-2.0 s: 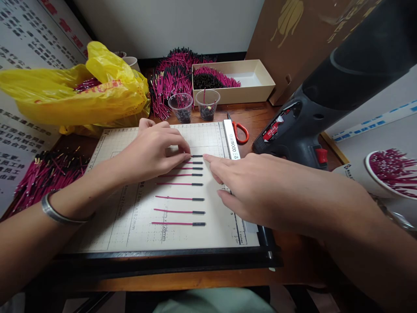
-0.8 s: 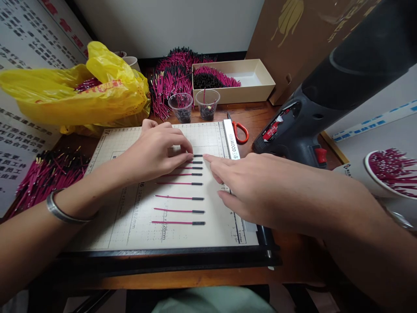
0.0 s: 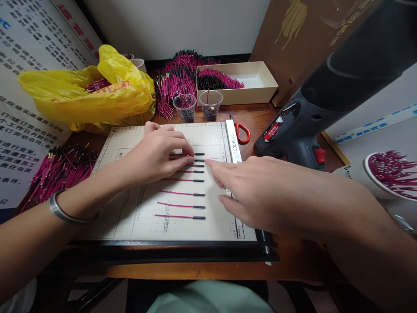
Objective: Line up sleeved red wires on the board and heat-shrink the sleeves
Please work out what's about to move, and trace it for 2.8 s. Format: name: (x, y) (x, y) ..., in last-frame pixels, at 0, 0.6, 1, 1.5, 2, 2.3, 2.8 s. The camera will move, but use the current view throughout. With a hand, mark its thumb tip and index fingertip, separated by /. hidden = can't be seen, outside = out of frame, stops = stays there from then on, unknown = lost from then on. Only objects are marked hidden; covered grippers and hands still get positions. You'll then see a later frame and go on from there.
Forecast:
black heat gun: (328, 96) (328, 96) (328, 96) (328, 96) (340, 80) (341, 81) (330, 90)
left hand: (196, 159)/(190, 162) (196, 159)/(191, 163) (196, 159)/(190, 162) (153, 174)/(149, 180) (148, 190)/(148, 198) (148, 187)/(147, 196) (145, 186)/(149, 194)
right hand: (222, 191)/(221, 186) (223, 191)/(220, 184) (225, 189)/(223, 183) (324, 162)/(321, 146) (302, 178)/(308, 146) (299, 178)/(308, 148) (341, 114)/(274, 101)

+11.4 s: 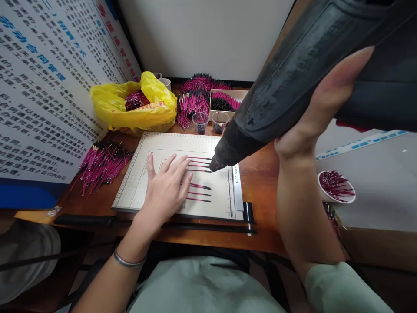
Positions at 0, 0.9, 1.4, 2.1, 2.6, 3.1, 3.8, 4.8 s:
left hand: (190, 173)/(191, 162) (188, 165)/(188, 150) (192, 170)/(190, 154) (188, 177)/(188, 157) (195, 193)/(195, 172) (192, 180)/(192, 162) (193, 171)/(194, 155) (197, 174)/(194, 157)
right hand: (355, 61)/(311, 7) (317, 94)/(283, 51) unknown

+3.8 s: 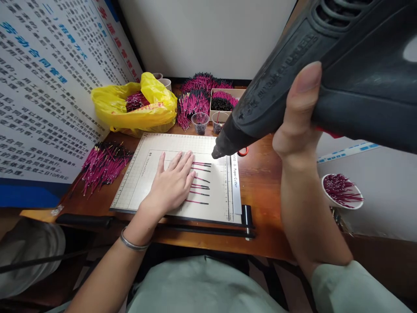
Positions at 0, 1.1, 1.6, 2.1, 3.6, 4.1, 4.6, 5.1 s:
black heat gun: (323, 59) (321, 52) (325, 77) (359, 116) (349, 65) (353, 103) (333, 87) (318, 131)
left hand: (191, 173)/(192, 157) (194, 176)/(193, 159) (193, 172)/(192, 155) (187, 179)/(187, 160) (185, 173)/(185, 157) (254, 209)/(254, 216) (291, 197)/(289, 192) (198, 156)/(198, 155)

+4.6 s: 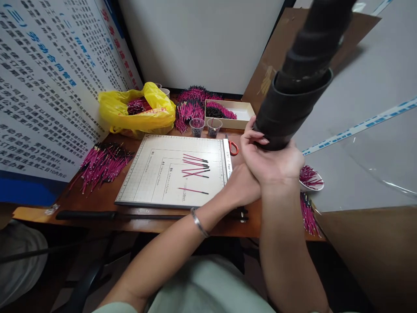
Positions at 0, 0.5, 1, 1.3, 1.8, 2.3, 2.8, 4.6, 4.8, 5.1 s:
black heat gun: (293, 100) (290, 132) (291, 136) (287, 137) stops
bunch of red wires with black sleeves: (195, 169) (196, 170) (197, 170) (197, 170) (197, 173) (198, 178) (198, 177) (197, 184) stops
left hand: (274, 180)/(272, 177) (198, 154)/(198, 153) (200, 158)/(199, 161) (201, 158)/(199, 161) (196, 162)/(197, 167) (197, 170)/(198, 174) (199, 171)/(197, 174) (189, 198)/(197, 182) (191, 198)/(196, 182) (192, 194)/(195, 182)
right hand: (282, 134)/(273, 120) (280, 152)/(273, 139) (281, 156)/(272, 140) (264, 142)/(243, 153) (221, 174)/(227, 165) (214, 180)/(228, 164) (214, 191)/(225, 171) unknown

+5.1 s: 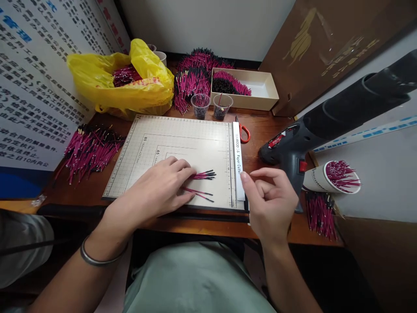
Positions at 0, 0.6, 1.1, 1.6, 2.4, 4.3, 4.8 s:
bunch of red wires with black sleeves: (200, 178) (202, 178) (202, 175) (203, 176) (189, 145) hidden hidden
left hand: (192, 191)/(196, 176) (201, 178)/(196, 176) (197, 166)/(196, 169) (194, 179)/(193, 179) (186, 151)/(183, 156) (130, 69)/(118, 65) (94, 125)/(80, 133)
right hand: (242, 173)/(249, 178) (232, 180)/(237, 191) (216, 185)/(218, 175) (214, 183)/(218, 179) (227, 190)/(231, 185) (225, 187)/(230, 182) (222, 189)/(229, 183)

